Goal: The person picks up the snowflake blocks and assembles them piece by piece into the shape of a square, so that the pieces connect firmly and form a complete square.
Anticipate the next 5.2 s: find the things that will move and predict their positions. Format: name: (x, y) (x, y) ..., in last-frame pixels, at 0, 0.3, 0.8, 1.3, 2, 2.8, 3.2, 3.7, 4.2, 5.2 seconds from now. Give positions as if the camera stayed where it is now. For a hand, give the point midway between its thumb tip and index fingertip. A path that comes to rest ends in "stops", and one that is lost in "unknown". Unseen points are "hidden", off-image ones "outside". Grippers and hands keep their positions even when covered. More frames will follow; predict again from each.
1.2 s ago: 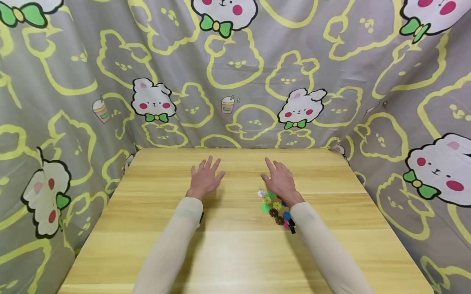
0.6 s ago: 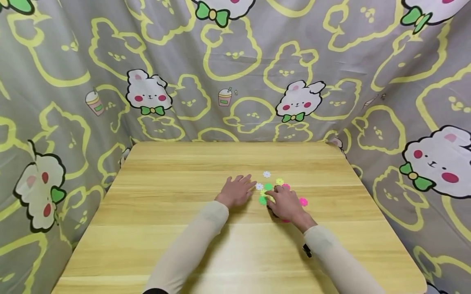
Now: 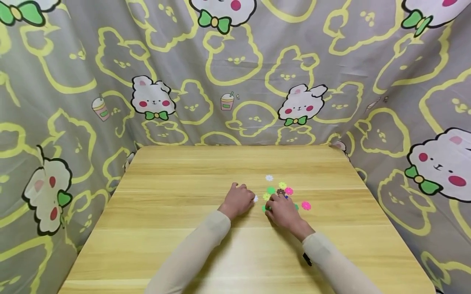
white snowflake block: (255, 198) (253, 201) (243, 200) (238, 195) (235, 193) (237, 196) (238, 197) (239, 198) (233, 194) (231, 194)
green snowflake block: (264, 208) (264, 210) (265, 210) (255, 192) (243, 190) (242, 193) (241, 195) (242, 196) (240, 193) (237, 192)
left hand: (253, 204) (251, 205) (245, 201) (237, 194) (235, 192) (236, 195) (238, 197) (238, 197) (233, 194) (230, 194)
right hand: (267, 213) (266, 214) (263, 213) (255, 195) (245, 195) (244, 198) (246, 199) (245, 199) (249, 195) (273, 211)

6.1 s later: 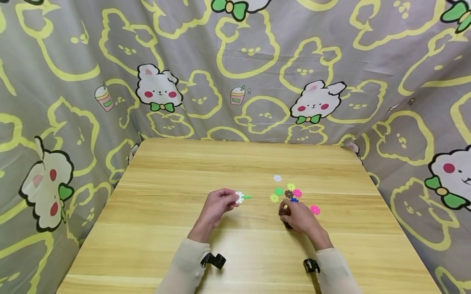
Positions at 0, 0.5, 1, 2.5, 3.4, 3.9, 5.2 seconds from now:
brown snowflake block: (283, 212) (273, 202) (264, 198) (258, 196) (255, 197) (254, 196) (250, 194)
left hand: (238, 197) (239, 197) (239, 198) (242, 198) (240, 196) (240, 194) (248, 193)
right hand: (281, 216) (271, 204) (263, 198) (257, 194) (255, 194) (256, 193) (276, 193)

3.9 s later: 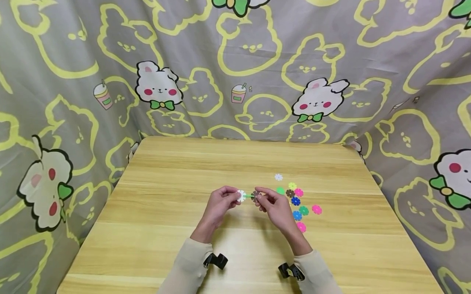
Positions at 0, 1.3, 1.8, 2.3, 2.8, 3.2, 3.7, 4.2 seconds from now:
yellow snowflake block: hidden hidden (285, 203) (286, 205) (286, 208) (280, 205) (268, 195) (262, 195)
left hand: (241, 194) (249, 193) stops
right hand: (257, 193) (277, 193) (289, 204) (288, 208) (287, 211) (281, 206) (268, 196) (262, 197)

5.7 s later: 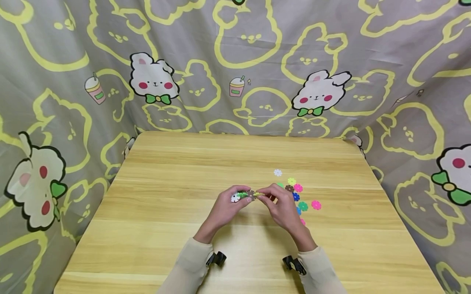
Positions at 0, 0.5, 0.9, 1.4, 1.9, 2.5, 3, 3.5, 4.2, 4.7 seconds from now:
brown snowflake block: hidden hidden hidden hidden (289, 218) (290, 218) (282, 202) (271, 190) (261, 194) (259, 194)
right hand: (258, 197) (257, 197) (256, 198) (263, 198) (289, 217) (290, 222) (281, 205) (272, 190) (261, 193) (259, 193)

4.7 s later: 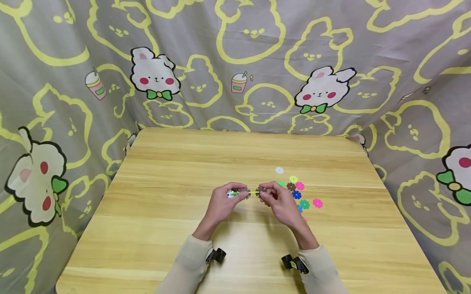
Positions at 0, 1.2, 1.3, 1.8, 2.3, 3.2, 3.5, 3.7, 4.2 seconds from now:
white snowflake block: (231, 194) (237, 220) (238, 222) stops
green snowflake block: (236, 193) (241, 212) stops
brown snowflake block: (246, 194) (244, 204) stops
yellow snowflake block: (253, 193) (247, 196) (248, 196) (246, 195) stops
brown snowflake block: (261, 192) (251, 189) (252, 189) (248, 186) stops
light blue snowflake block: (300, 208) (300, 208) (300, 208) (300, 208) (300, 208) (296, 207) (287, 195) (279, 190) (260, 187)
right hand: (260, 191) (255, 186) (254, 187) (270, 185) (297, 206) (296, 208) (285, 197) (277, 192) (260, 190)

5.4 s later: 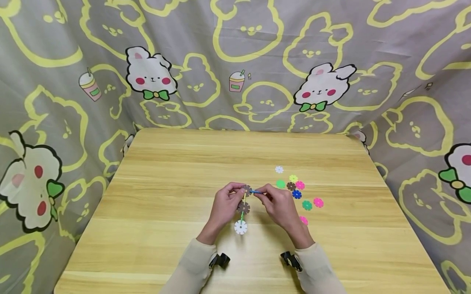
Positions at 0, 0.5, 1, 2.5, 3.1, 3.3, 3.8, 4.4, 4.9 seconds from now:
dark blue snowflake block: (297, 194) (297, 194) (297, 194) (296, 195) (295, 196) (295, 196) (283, 190) (263, 189) (259, 190)
right hand: (256, 196) (254, 196) (253, 196) (302, 198) (298, 199) (298, 199) (284, 189) (264, 187) (260, 189)

